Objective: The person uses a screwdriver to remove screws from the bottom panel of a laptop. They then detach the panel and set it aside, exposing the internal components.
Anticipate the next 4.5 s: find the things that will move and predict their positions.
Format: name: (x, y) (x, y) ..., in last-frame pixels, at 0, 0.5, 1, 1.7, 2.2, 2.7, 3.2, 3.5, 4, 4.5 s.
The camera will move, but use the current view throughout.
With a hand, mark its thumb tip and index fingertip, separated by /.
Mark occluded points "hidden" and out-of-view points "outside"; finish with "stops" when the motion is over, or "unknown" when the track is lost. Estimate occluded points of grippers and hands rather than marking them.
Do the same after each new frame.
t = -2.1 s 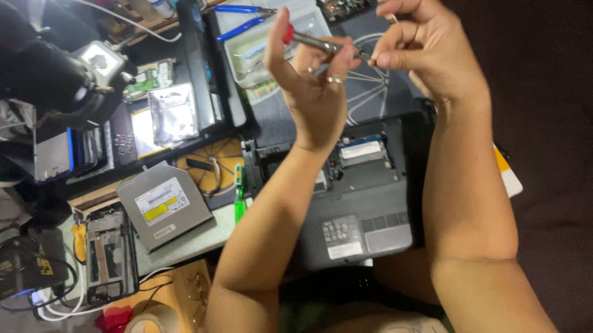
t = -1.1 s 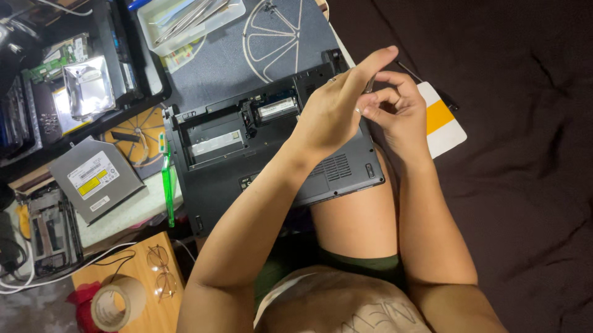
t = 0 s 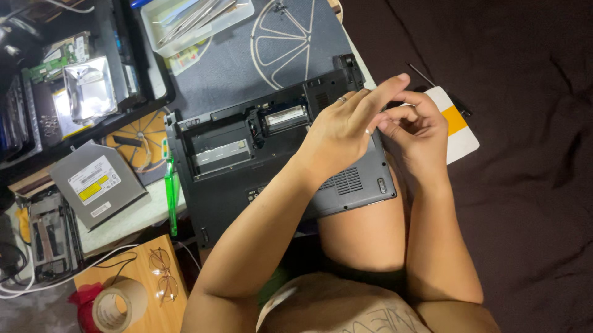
left hand: (376, 117)/(399, 74) (383, 115)/(392, 76) (396, 108)/(409, 78) (385, 116)/(408, 91) (388, 122)/(421, 94) (385, 112)/(415, 90) (384, 110)/(407, 82) (384, 112)/(398, 80) (393, 112)/(415, 97) (393, 111)/(421, 94)
right hand: (381, 121)/(391, 95) (377, 125)/(390, 96) (377, 126)/(389, 95) (373, 126)/(382, 105) (377, 125)/(381, 112) (376, 122)/(380, 114) (372, 119)/(394, 101) (388, 116)/(398, 98) (382, 120)/(403, 76) (385, 118)/(423, 89)

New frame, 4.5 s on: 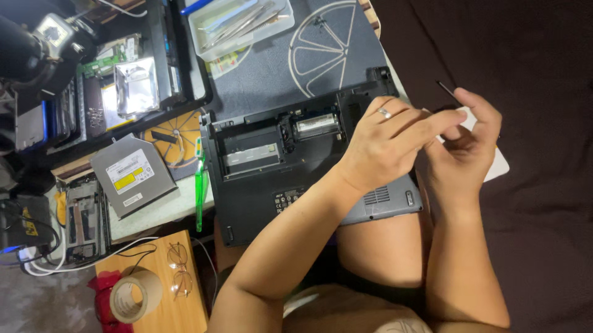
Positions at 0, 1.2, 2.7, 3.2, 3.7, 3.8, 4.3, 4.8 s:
red-capped precision screwdriver: hidden (233, 60) (215, 51) (218, 51) (216, 42) (216, 40) (291, 97) (339, 123)
left hand: (429, 122)/(462, 107) (215, 52)/(197, 38) (209, 52)/(181, 42) (210, 52)/(183, 42) (230, 44)/(182, 30) (232, 39)/(177, 20) (307, 104)/(265, 66) (344, 130)/(340, 97)
right hand: (416, 129)/(459, 103) outside (276, 43)/(277, 47) (278, 43)/(278, 48) (273, 42)/(274, 45) (273, 41)/(273, 44) (336, 122)/(340, 115) (349, 141)/(351, 134)

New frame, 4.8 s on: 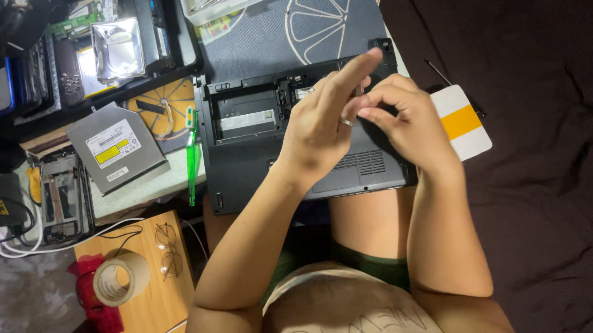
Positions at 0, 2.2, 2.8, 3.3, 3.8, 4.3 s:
red-capped precision screwdriver: (359, 89) hidden (368, 111) (366, 93) hidden hidden
left hand: (362, 98)/(366, 58) (369, 126)/(403, 99) (364, 111)/(397, 102) (366, 112)/(394, 88) (369, 108)/(387, 72) (373, 116)/(396, 90)
right hand: (360, 114)/(362, 107) outside outside unknown

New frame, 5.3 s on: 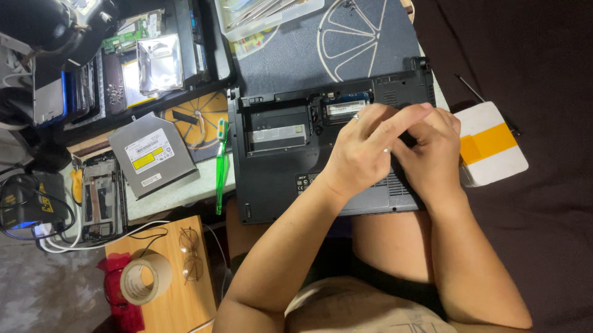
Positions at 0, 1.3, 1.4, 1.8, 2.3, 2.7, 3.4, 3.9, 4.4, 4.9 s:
red-capped precision screwdriver: hidden hidden hidden hidden (352, 101) (269, 54) (277, 55) (276, 58) (279, 58) (341, 69)
left hand: (391, 133)/(421, 104) (392, 129)/(417, 106) (388, 128)/(419, 105) (389, 130)/(415, 102) (351, 96)/(333, 67) (268, 46)/(236, 18) (281, 50)/(252, 18) (279, 50)/(250, 18) (284, 54)/(254, 20) (343, 74)/(314, 35)
right hand: (386, 136)/(398, 129) (390, 138)/(398, 126) (388, 140)/(399, 130) (391, 140)/(397, 127) (395, 124)/(391, 111) outside (343, 3)/outside outside unknown

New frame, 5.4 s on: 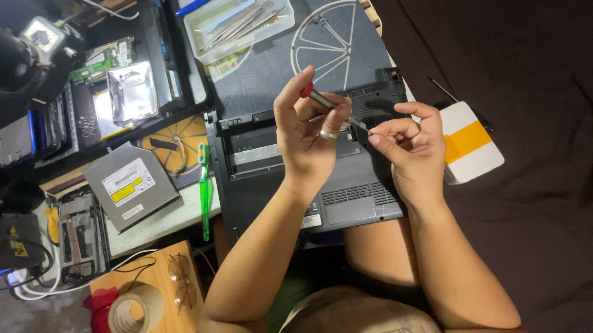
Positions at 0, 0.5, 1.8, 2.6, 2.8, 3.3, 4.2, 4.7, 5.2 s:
red-capped precision screwdriver: (336, 109) (349, 116) (364, 77) (375, 55) (397, 52) (384, 38) hidden hidden (205, 173)
black laptop: (317, 166) (317, 166) (317, 166) (317, 166) (344, 138) (340, 123) (337, 131) stops
left hand: (343, 108)/(306, 74) (368, 127)/(322, 86) (384, 95)/(347, 33) (391, 80)/(364, 16) (412, 81)/(403, 11) (386, 67)/outside (212, 174)/(185, 155) (216, 180)/(195, 166) (217, 176)/(187, 165)
right hand: (372, 136)/(399, 105) (382, 135)/(407, 110) (387, 115)/(398, 99) (398, 104)/(407, 83) (399, 96)/(418, 84) (380, 90)/(402, 76) (229, 181)/(204, 157) (227, 180)/(200, 147) (226, 179)/(199, 144)

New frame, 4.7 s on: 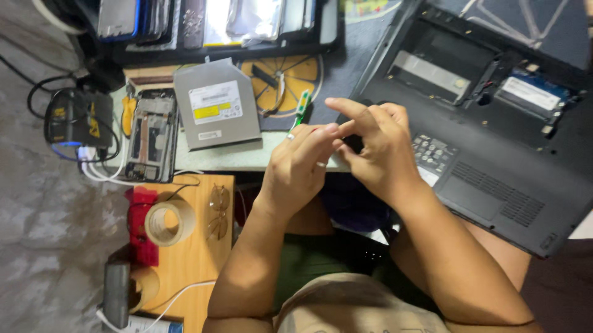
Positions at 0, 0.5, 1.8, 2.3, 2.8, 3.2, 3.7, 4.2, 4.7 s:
black laptop: (468, 131) (477, 130) (476, 127) (472, 130) (482, 125) (485, 128) (483, 126) stops
left hand: (331, 143)/(330, 124) (332, 138)/(319, 119) (328, 138)/(321, 124) (331, 132)/(329, 118) (332, 135)/(327, 119) (333, 130)/(329, 116) (335, 129)/(337, 112) (327, 128)/(321, 111) (335, 130)/(342, 114)
right hand: (336, 145)/(332, 102) (335, 143)/(332, 98) (335, 145)/(333, 98) (337, 149)/(334, 102) (335, 153)/(335, 98) (337, 152)/(341, 97) (338, 151)/(338, 108) (330, 147)/(329, 119) (337, 141)/(337, 126)

